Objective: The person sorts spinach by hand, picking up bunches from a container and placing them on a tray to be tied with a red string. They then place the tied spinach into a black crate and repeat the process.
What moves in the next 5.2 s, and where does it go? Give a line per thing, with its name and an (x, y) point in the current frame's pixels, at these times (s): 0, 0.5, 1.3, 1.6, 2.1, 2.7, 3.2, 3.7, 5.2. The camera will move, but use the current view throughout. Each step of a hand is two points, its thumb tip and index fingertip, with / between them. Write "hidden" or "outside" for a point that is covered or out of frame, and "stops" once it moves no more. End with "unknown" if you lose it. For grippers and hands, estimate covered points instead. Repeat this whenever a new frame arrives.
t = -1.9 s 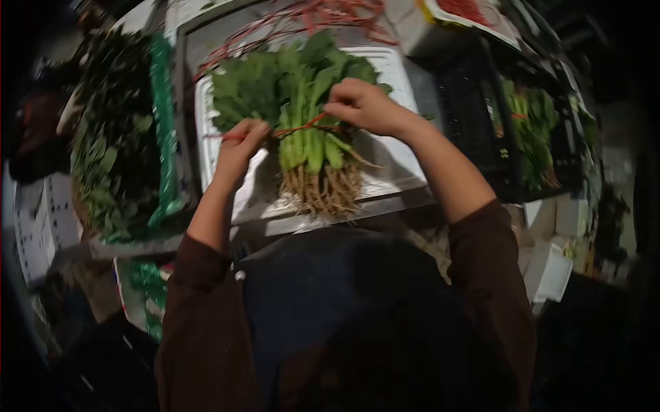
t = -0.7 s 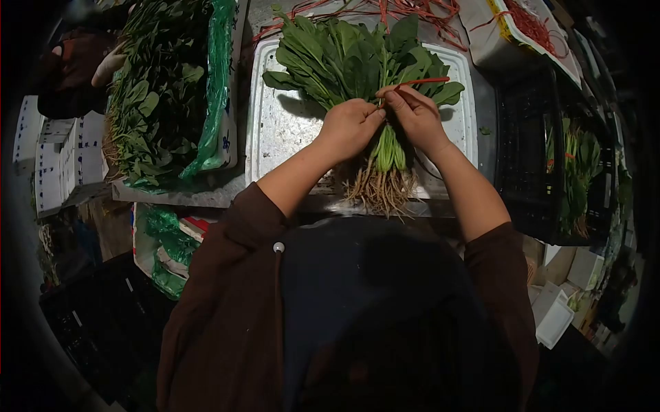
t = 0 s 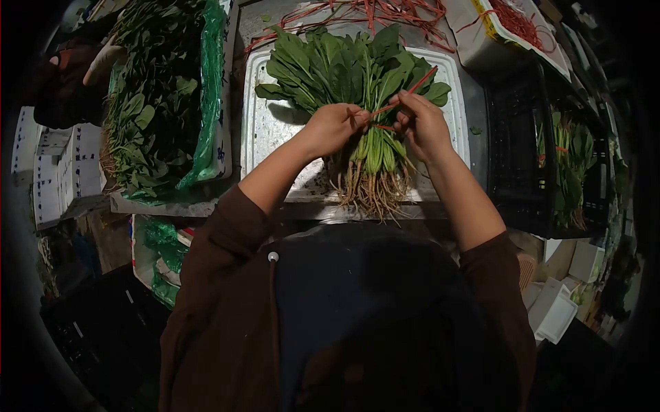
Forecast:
bunch of spinach with roots: (369, 118) (366, 123) (369, 122) (368, 122) (367, 123) (367, 122) (365, 120) (375, 115) (616, 182)
red tying string: (382, 113) (377, 140) (362, 135) (361, 137) (358, 126) (370, 124) (361, 123) (362, 119) (629, 167)
left hand: (368, 116)/(359, 127) (363, 130)/(363, 120) (363, 123)/(362, 122) (363, 124)/(363, 121) (358, 119)/(356, 116) (351, 109)/(338, 126) (302, 117)/(303, 127) (336, 125)/(345, 124) (615, 128)/(605, 114)
right hand: (403, 91)/(392, 99) (394, 155)/(384, 129) (376, 117)/(368, 109) (375, 118)/(370, 111) (384, 112)/(381, 102) (385, 122)/(390, 127) (420, 124)/(421, 127) (398, 123)/(380, 124) unknown

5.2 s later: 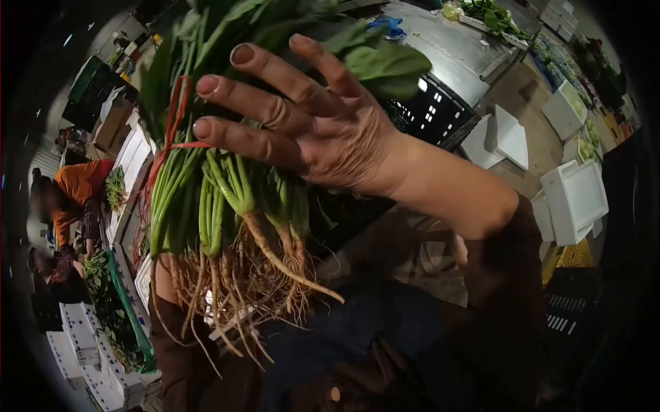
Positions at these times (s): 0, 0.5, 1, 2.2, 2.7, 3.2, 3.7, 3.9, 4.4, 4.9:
bunch of spinach with roots: (237, 144) (383, 41) (373, 62) (373, 105) (370, 103) (367, 100) (358, 103) (354, 105) (342, 109) (342, 109)
red tying string: (167, 146) (253, 85) (336, 49) (358, 91) (351, 101) (345, 112) hidden hidden hidden (253, 154)
left hand: (194, 105)/(221, 87) (297, 8)/(339, 40) (332, 51)/(352, 63) (368, 133)/(366, 107) (349, 149)/(348, 136) (203, 252)/(204, 229) (185, 357)/(184, 348) (184, 369)/(182, 362) (182, 362)/(185, 357) (144, 323)/(139, 311)
right hand: (262, 123)/(206, 119) (396, 19)/(396, 13) (367, 30)/(386, 24) (377, 117)/(389, 86) unknown

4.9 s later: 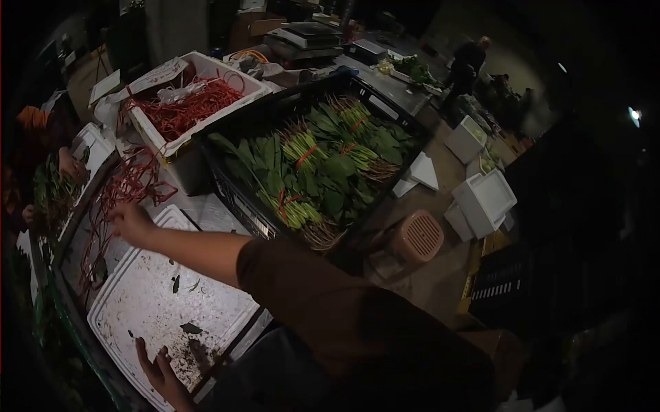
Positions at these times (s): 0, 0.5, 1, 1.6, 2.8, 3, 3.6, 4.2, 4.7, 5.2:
red tying string: (111, 218) (164, 312) (189, 350) (189, 339) (164, 337) (156, 332) stops
left hand: (155, 353)/(137, 339) (160, 385)/(163, 383) outside (138, 391)/(144, 390) (142, 394)/(132, 387) (140, 411)/(136, 404) unknown
right hand: (117, 224)/(112, 222) (151, 356)/(145, 348) (234, 254)/(234, 242) (238, 267)/(248, 257) (181, 266)/(182, 261) (146, 289)/(148, 282) unknown

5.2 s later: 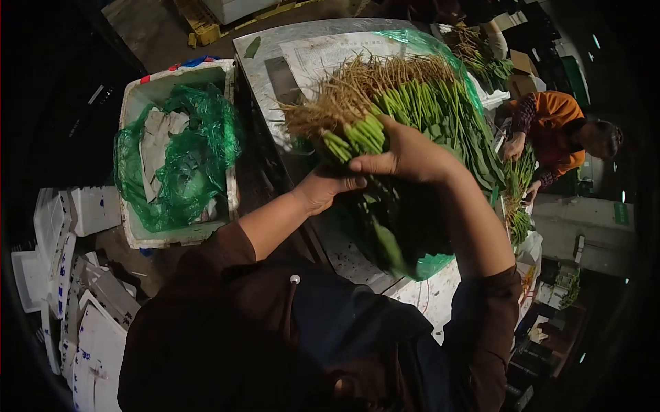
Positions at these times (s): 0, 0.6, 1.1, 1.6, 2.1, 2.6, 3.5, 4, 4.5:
bunch of spinach with roots: (366, 160) (343, 200) (459, 266) (504, 327) (454, 333) (438, 317) (434, 309) stops
handful of spinach with roots: hidden hidden hidden hidden hidden hidden (410, 163) (397, 140) (403, 138)
left hand: (361, 180)/(364, 153) (279, 237)/(301, 207) (378, 363)/(408, 318) (501, 339)/(523, 336) (452, 334)/(471, 343) (420, 314)/(437, 324) (363, 174)/(340, 145) (375, 149)/(339, 133) (387, 134)/(333, 127)
right hand: (358, 167)/(379, 117) (344, 237)/(360, 154) (461, 328)/(535, 258) (494, 335)/(523, 330) (451, 342)/(468, 343) (433, 344)/(439, 333) (473, 144)/(502, 129) (442, 107)/(465, 116) (436, 123)/(461, 106)

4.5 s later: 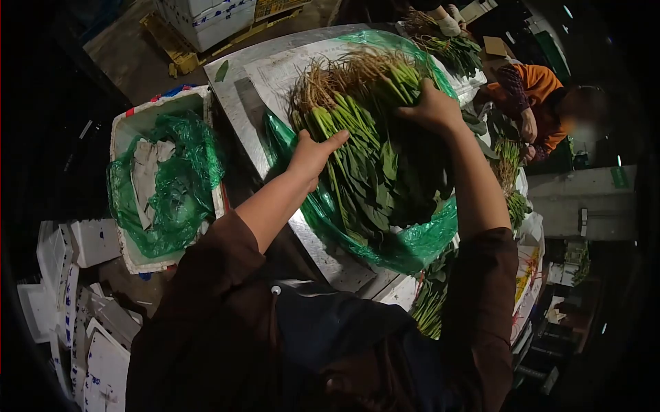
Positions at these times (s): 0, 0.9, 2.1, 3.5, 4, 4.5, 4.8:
handful of spinach with roots: (369, 134) (361, 149) (317, 168) (314, 187) (372, 217) (484, 287) (508, 330)
left hand: (348, 131)/(301, 135) (324, 134)/(301, 148) (287, 155)/(305, 155) (286, 194)/(307, 173) (361, 273)/(362, 199) (516, 288)/(524, 263) (502, 353)/(521, 339)
right hand: (399, 113)/(423, 93) (398, 90)/(413, 82) (313, 169)/(346, 121) (318, 191)/(348, 126) (377, 278)/(433, 154) (510, 303)/(539, 282) (494, 339)/(524, 331)

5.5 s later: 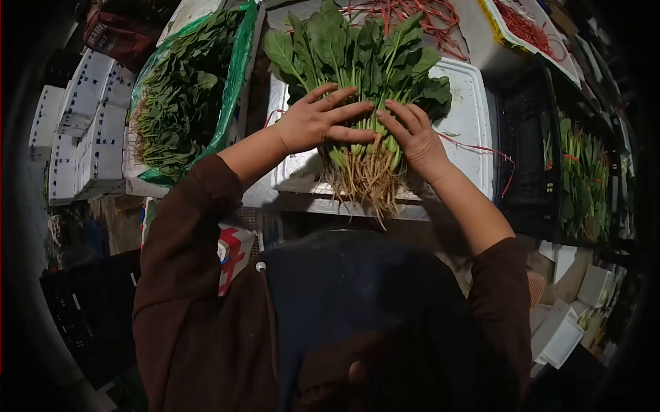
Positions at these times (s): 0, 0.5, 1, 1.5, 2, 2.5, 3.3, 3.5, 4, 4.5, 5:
red tying string: (464, 145) (464, 145) (464, 145) (464, 145) (464, 145) (464, 145) (429, 131) (290, 138) (422, 133) (429, 123) hidden
bunch of spinach with roots: (369, 129) (360, 129) (351, 123) (348, 124) (348, 125) (339, 125) (361, 125) (361, 125) (361, 125) (361, 125) (368, 128)
handful of spinach with roots: (361, 108) (353, 116) (345, 113) (344, 118) (344, 119) (336, 119) (357, 120) (357, 120) (357, 120) (357, 120) (365, 123)
left hand: (338, 127)/(374, 134) (305, 133)/(340, 112) (319, 136)/(324, 112) (295, 129)/(282, 109) (273, 123)/(260, 104) (300, 127)/(307, 115) (271, 136)/(270, 139) (259, 161)/(259, 168) (245, 109)/(255, 111) (297, 84)/(308, 81) (364, 98)/(368, 103)
right hand: (403, 133)/(377, 113) (400, 144)/(379, 121) (356, 146)/(354, 117) (412, 118)/(417, 97) (351, 148)/(344, 122) (339, 132)/(335, 114) (449, 134)/(452, 120) (451, 144)/(455, 140) (464, 134)/(461, 133) (456, 100)/(454, 95) (322, 70)/(320, 57)

